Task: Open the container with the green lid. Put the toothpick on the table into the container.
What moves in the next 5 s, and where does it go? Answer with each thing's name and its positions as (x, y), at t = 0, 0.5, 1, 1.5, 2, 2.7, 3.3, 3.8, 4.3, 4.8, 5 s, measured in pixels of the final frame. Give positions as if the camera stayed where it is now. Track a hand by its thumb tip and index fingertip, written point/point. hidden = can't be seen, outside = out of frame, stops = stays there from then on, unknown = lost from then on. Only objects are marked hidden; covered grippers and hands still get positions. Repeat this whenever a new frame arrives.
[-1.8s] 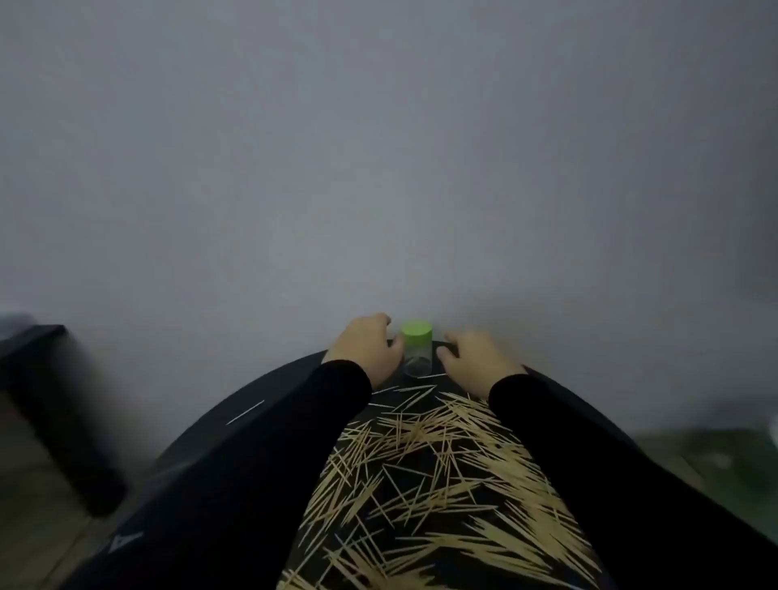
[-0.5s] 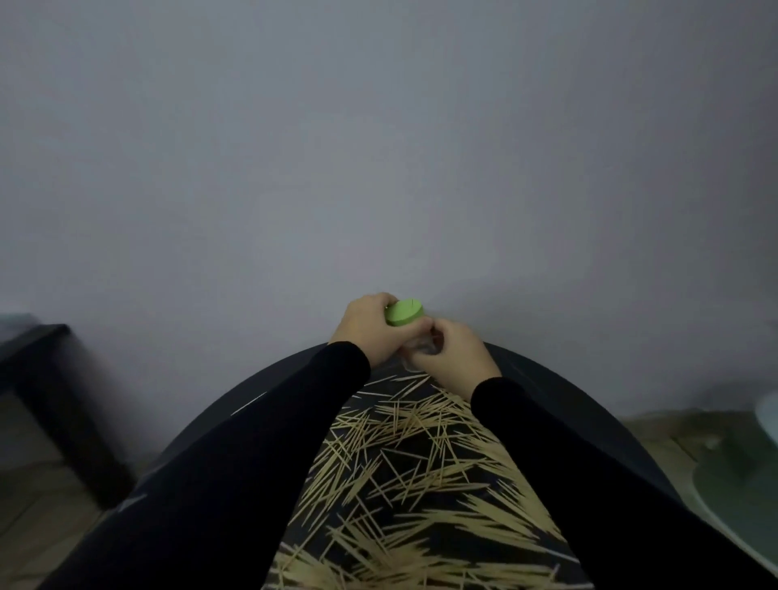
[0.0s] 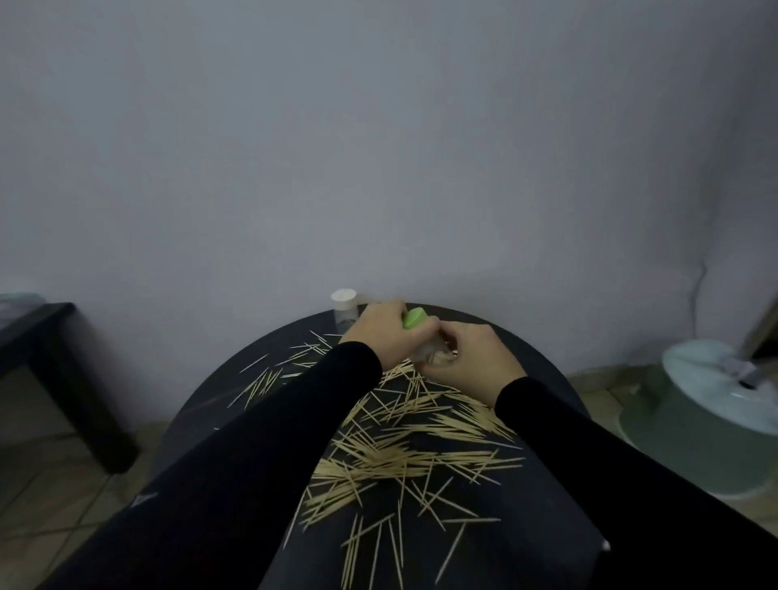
green lid: (415, 319) (462, 421) (529, 515) (511, 518) stops
clear plastic container: (434, 350) (535, 464) (580, 505) (562, 496) stops
small bunch of toothpicks: hidden hidden hidden hidden hidden hidden hidden hidden (504, 415) (522, 387) (543, 391)
small bunch of toothpicks: hidden hidden hidden hidden hidden hidden hidden hidden hidden (457, 404) (483, 376)
left hand: (439, 316)/(413, 328) (493, 436)/(463, 402) (555, 558)/(531, 491) (494, 552)/(478, 491) (458, 495)/(459, 494) (473, 454)/(469, 437) (467, 437)/(461, 433) (460, 427)/(454, 422) (452, 420)/(449, 418) (461, 400)/(460, 404) (482, 375)/(489, 375)
right hand: (415, 363)/(421, 343) (514, 460)/(503, 419) (567, 515)/(539, 449) (553, 436)/(538, 430) (530, 434)/(527, 434) (491, 466)/(485, 438) (497, 440)/(492, 435) (498, 437)/(493, 433) (502, 422)/(500, 421) (515, 385)/(515, 384) (534, 381)/(532, 382)

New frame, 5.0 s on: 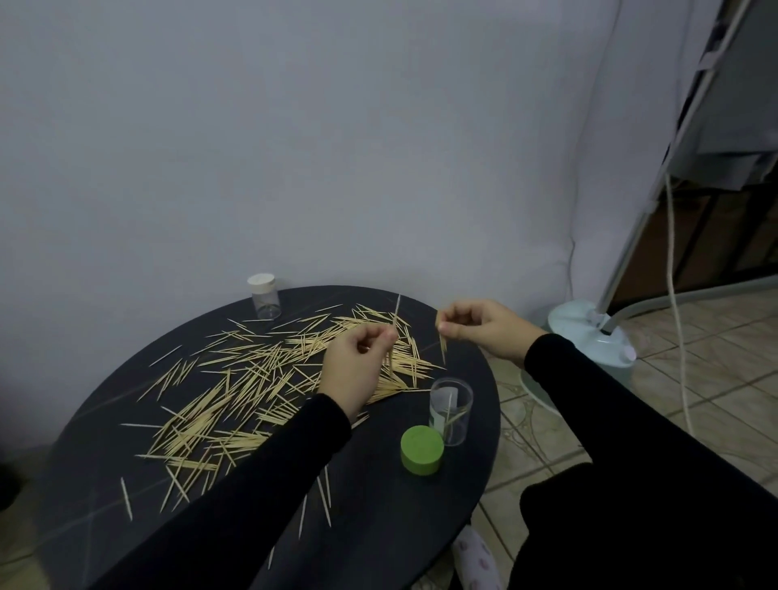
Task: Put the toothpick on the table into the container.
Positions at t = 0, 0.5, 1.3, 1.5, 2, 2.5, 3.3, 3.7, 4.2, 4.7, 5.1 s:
small bunch of toothpicks: (442, 338) (450, 374) (441, 389) hidden hidden hidden hidden hidden hidden hidden hidden
small bunch of toothpicks: (393, 331) (438, 351) hidden hidden hidden hidden hidden hidden hidden hidden hidden
small bunch of toothpicks: hidden hidden hidden hidden hidden hidden hidden (407, 345) (426, 343) (427, 382) hidden
small bunch of toothpicks: hidden hidden hidden hidden hidden hidden hidden (370, 345) (409, 338) (422, 380) hidden
left hand: (392, 330)/(398, 330) (436, 356)/(442, 351) (404, 360)/(413, 353) (386, 374)/(387, 368) (384, 385)/(380, 371) (380, 373)/(380, 371) (366, 364)/(366, 363) (371, 343)/(371, 343) (411, 337)/(415, 333) (412, 369)/(422, 361) (381, 369)/(382, 359)
right hand: (435, 331)/(433, 331) (442, 374)/(440, 372) (439, 375)/(442, 375) (430, 366)/(436, 368) (418, 368)/(417, 366) (392, 379)/(387, 373) (404, 367)/(402, 364) (403, 348)/(401, 346) (420, 351)/(420, 351) (427, 373)/(419, 367) (420, 367)/(415, 363)

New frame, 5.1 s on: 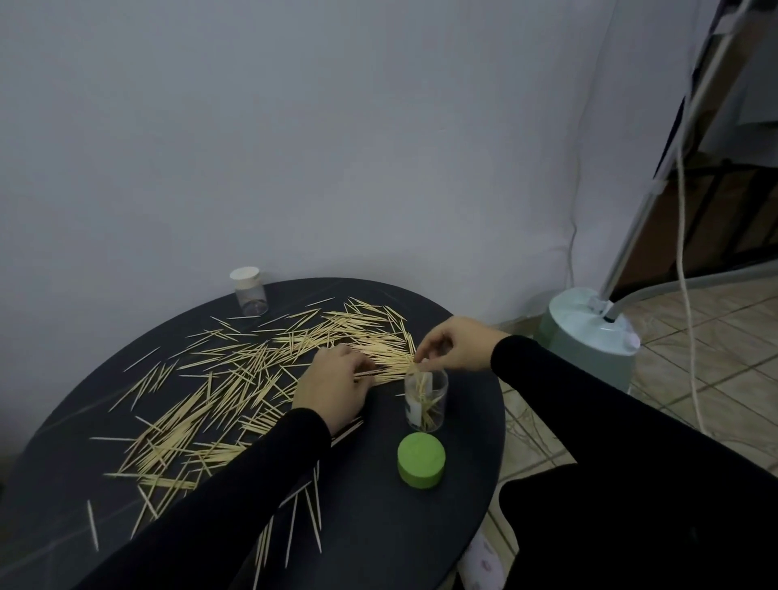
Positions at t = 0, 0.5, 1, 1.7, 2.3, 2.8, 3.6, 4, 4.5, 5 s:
small bunch of toothpicks: hidden hidden hidden (404, 357) (416, 327) (422, 375) hidden hidden hidden hidden
small bunch of toothpicks: hidden hidden hidden hidden (382, 317) (414, 369) hidden hidden hidden hidden
left hand: (375, 369)/(376, 359) (371, 365)/(370, 364) (367, 365)/(364, 363) (361, 363)/(361, 362) (384, 316)/(387, 312) (411, 355)/(416, 352) (391, 368)/(389, 367) (363, 372)/(357, 360) (363, 366)/(361, 366) (364, 357)/(363, 355)
right hand: (418, 367)/(412, 362) (402, 371)/(393, 355) (398, 360)/(393, 358) (398, 358)/(397, 356) (406, 329)/(408, 323) (418, 341)/(413, 351) (390, 362)/(390, 361) (390, 361)/(391, 355) (394, 365)/(394, 362) (395, 355)/(396, 357)

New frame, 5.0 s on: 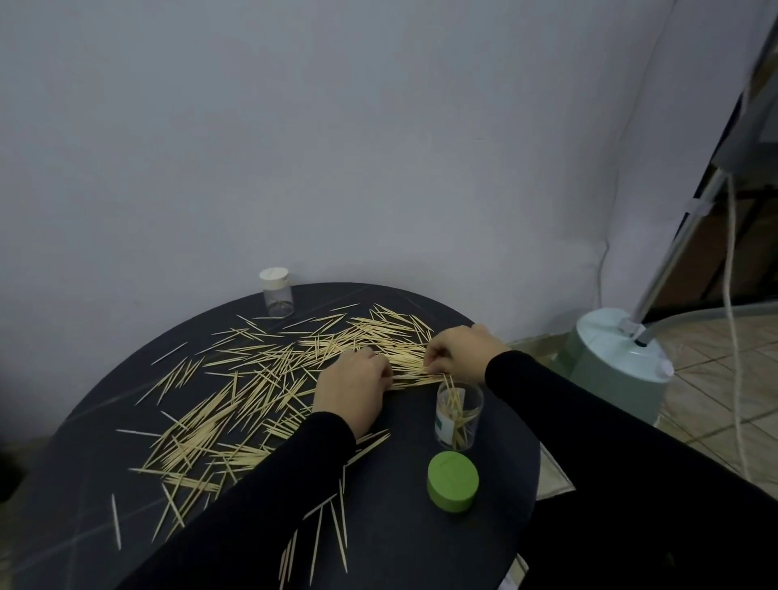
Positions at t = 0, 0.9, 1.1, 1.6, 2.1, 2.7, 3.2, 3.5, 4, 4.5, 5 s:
small bunch of toothpicks: hidden (433, 361) (432, 350) (458, 350) (458, 387) hidden hidden hidden hidden hidden hidden
small bunch of toothpicks: hidden (390, 362) (394, 351) (439, 334) (451, 380) hidden hidden hidden hidden hidden hidden
small bunch of toothpicks: hidden hidden hidden hidden hidden hidden hidden hidden (434, 359) (455, 342) (462, 372)
small bunch of toothpicks: hidden hidden hidden hidden hidden hidden hidden hidden hidden (416, 335) (439, 332)
left hand: (393, 367)/(392, 364) (392, 357)/(393, 357) (395, 348)/(396, 347) (442, 344)/(446, 336) (443, 379)/(448, 370) (426, 395)/(430, 383) (391, 379)/(387, 370) (390, 375)/(390, 372) (385, 374)/(385, 366) (415, 332)/(420, 325) (437, 331)/(442, 322)
right hand: (424, 367)/(425, 368) (431, 365)/(430, 365) (428, 350)/(428, 351) (456, 344)/(452, 340) (452, 375)/(449, 367) (436, 374)/(429, 369) (418, 374)/(419, 369) (419, 372)/(419, 369) (429, 359)/(430, 360) (447, 342)/(448, 342) (453, 377)/(454, 373)

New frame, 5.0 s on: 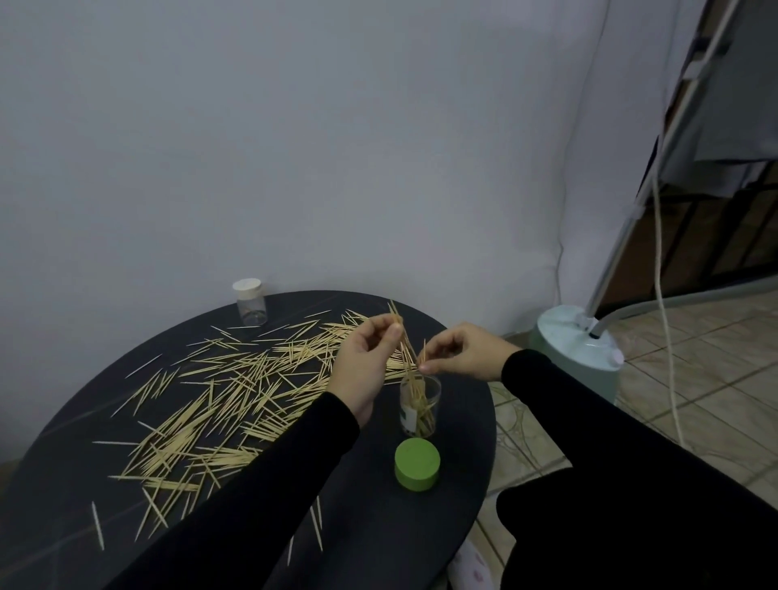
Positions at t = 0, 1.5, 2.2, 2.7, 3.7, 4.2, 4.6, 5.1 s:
small bunch of toothpicks: hidden hidden (402, 348) (417, 358) hidden hidden hidden hidden
small bunch of toothpicks: hidden hidden (369, 360) (403, 349) hidden hidden hidden hidden
left hand: (399, 329)/(403, 321) (361, 372)/(361, 367) (369, 358)/(372, 356) (401, 337)/(405, 328) (394, 398)/(394, 390) (365, 373)/(359, 359) (361, 369)/(371, 348) (365, 365)/(369, 358)
right hand: (415, 371)/(416, 368) (399, 373)/(397, 375) (398, 350)/(398, 352) (410, 348)/(405, 352) (402, 371)/(392, 371) (393, 367)/(391, 363) (387, 364)/(385, 358) (393, 360)/(391, 359)

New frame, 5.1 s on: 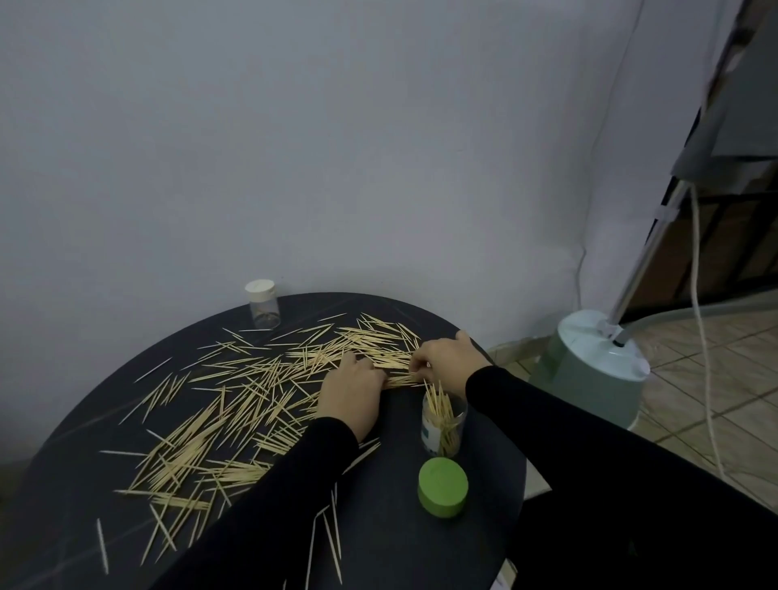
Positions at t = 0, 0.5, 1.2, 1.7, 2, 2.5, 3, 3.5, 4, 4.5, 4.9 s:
small bunch of toothpicks: hidden (430, 363) (425, 357) (447, 348) (446, 380) hidden hidden hidden hidden hidden hidden
small bunch of toothpicks: hidden hidden (375, 352) (411, 330) (436, 366) (446, 384) (450, 389) (439, 379) hidden hidden hidden
left hand: (384, 374)/(388, 367) (376, 369)/(379, 361) (377, 350)/(377, 350) (410, 330)/(410, 322) (434, 374)/(438, 367) (440, 391)/(439, 383) (430, 381)/(432, 378) (437, 359)/(440, 354) (446, 371)/(441, 365) (438, 376)/(436, 370) (431, 373)/(429, 367)
right hand: (412, 369)/(409, 367) (427, 361)/(426, 358) (420, 359)/(421, 358) (445, 348)/(443, 349) (442, 381)/(440, 377) (455, 394)/(444, 374) (465, 419)/(437, 389) (444, 371)/(426, 365) (447, 429)/(429, 393) (443, 427)/(424, 389) (441, 425)/(422, 385)

